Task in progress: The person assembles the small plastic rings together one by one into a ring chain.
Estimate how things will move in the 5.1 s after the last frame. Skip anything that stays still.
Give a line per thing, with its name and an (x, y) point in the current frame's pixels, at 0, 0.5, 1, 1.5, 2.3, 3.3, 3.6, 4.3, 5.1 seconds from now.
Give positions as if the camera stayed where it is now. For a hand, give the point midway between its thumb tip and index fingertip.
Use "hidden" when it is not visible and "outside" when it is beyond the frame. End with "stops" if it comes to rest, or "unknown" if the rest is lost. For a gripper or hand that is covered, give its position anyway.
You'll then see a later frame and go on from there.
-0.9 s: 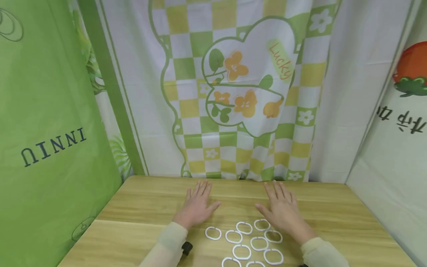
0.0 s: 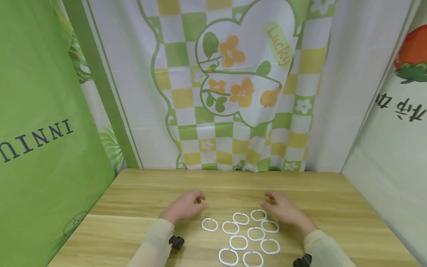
white plastic ring: (209, 225) (209, 225) (209, 224) (207, 223) (218, 204) (229, 210) (231, 211) (231, 210) (231, 215)
white plastic ring: (259, 215) (259, 215) (258, 218) (260, 217) (252, 205) (238, 212) (238, 213) (237, 210) (235, 205)
left hand: (210, 202) (210, 214) (210, 218) (210, 215) (220, 198) (230, 204) stops
right hand: (265, 196) (264, 209) (264, 212) (264, 211) (257, 200) (241, 204) (241, 206) (242, 201) (241, 199)

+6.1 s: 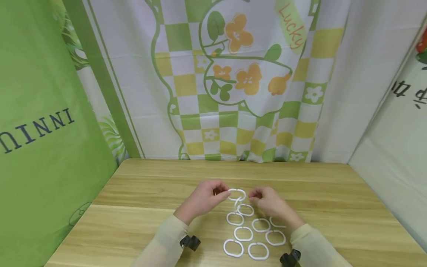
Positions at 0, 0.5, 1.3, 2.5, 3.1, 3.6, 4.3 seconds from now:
right hand: (252, 198) (253, 204) (251, 210) (256, 203) (257, 199) (254, 198) (252, 197)

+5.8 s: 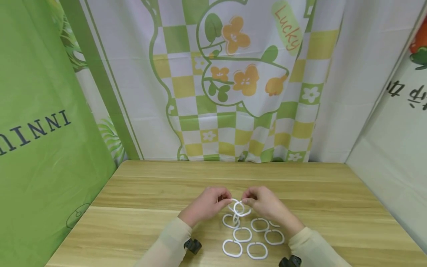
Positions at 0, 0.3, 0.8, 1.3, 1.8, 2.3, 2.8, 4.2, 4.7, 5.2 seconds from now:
white plastic ring: (236, 218) (234, 217) (234, 220) (237, 215) (236, 215) (232, 221) (234, 221) (223, 208) stops
white plastic ring: (235, 206) (234, 207) (234, 207) (235, 207) (234, 205) (232, 213) (233, 212) (223, 199) stops
white plastic ring: (242, 208) (242, 210) (242, 211) (241, 213) (242, 209) (241, 206) (239, 203) (227, 190) stops
left hand: (235, 201) (235, 201) (235, 201) (236, 201) (233, 200) (235, 200) (235, 200) (223, 188) stops
right hand: (246, 200) (245, 202) (245, 203) (245, 204) (246, 201) (246, 198) (244, 195) (242, 196) (242, 215) (239, 219)

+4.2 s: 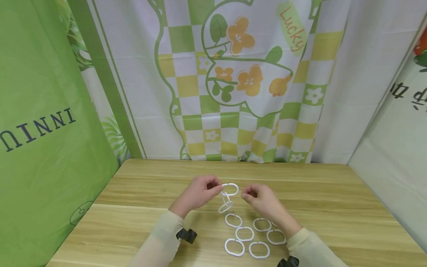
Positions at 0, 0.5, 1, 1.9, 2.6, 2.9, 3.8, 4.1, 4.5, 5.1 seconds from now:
white plastic ring: (225, 207) (225, 206) (225, 207) (226, 207) (226, 210) (230, 213) (233, 217) stops
white plastic ring: (226, 199) (224, 197) (226, 199) (226, 199) (227, 202) (230, 206) (231, 212) (232, 213) (235, 213) (236, 215)
white plastic ring: (230, 190) (228, 189) (229, 190) (229, 191) (231, 194) (235, 198) (236, 204) stops
white plastic ring: (234, 220) (234, 220) (234, 220) (239, 218) (246, 209) (243, 209) (242, 206) (242, 207) (243, 209) (243, 210)
left hand: (226, 188) (225, 187) (226, 188) (226, 189) (228, 191) (231, 195) (236, 198) stops
right hand: (245, 195) (244, 214) (241, 219) (244, 211) (249, 202) (247, 200) (245, 197) (245, 198) (246, 199) (245, 201)

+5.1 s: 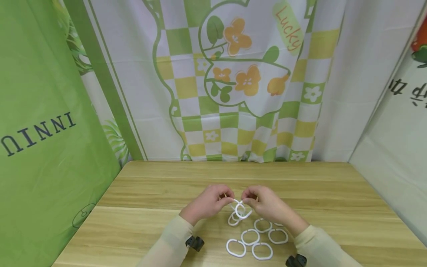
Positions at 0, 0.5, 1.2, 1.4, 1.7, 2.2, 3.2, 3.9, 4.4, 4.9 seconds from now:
white plastic ring: (234, 220) (235, 219) (242, 223) stops
white plastic ring: (244, 210) (243, 205) (240, 199) (240, 198) (239, 198) (239, 197) (238, 198) (239, 200) (239, 202) (241, 203)
right hand: (245, 201) (247, 197) (245, 191) (245, 191) (246, 192) (256, 192) (281, 208) (284, 214) (283, 213) (279, 210)

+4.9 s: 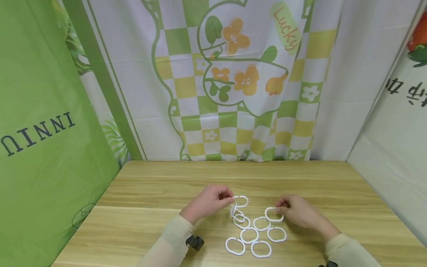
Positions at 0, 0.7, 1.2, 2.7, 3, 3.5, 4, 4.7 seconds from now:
white plastic ring: (233, 211) (235, 212) (236, 212) (236, 216) (235, 217) (236, 218) (240, 219) (240, 219)
white plastic ring: (240, 202) (241, 202) (241, 206) (244, 213) stops
white plastic ring: (274, 214) (266, 212) (258, 211) (249, 215) (249, 218) (249, 221) (248, 222) (246, 203)
left hand: (237, 199) (237, 200) (239, 201) (243, 207) (244, 208) (244, 209) (244, 208) (241, 201)
right hand: (278, 208) (270, 204) (262, 203) (251, 208) (251, 209) (251, 212) (250, 212) (251, 196)

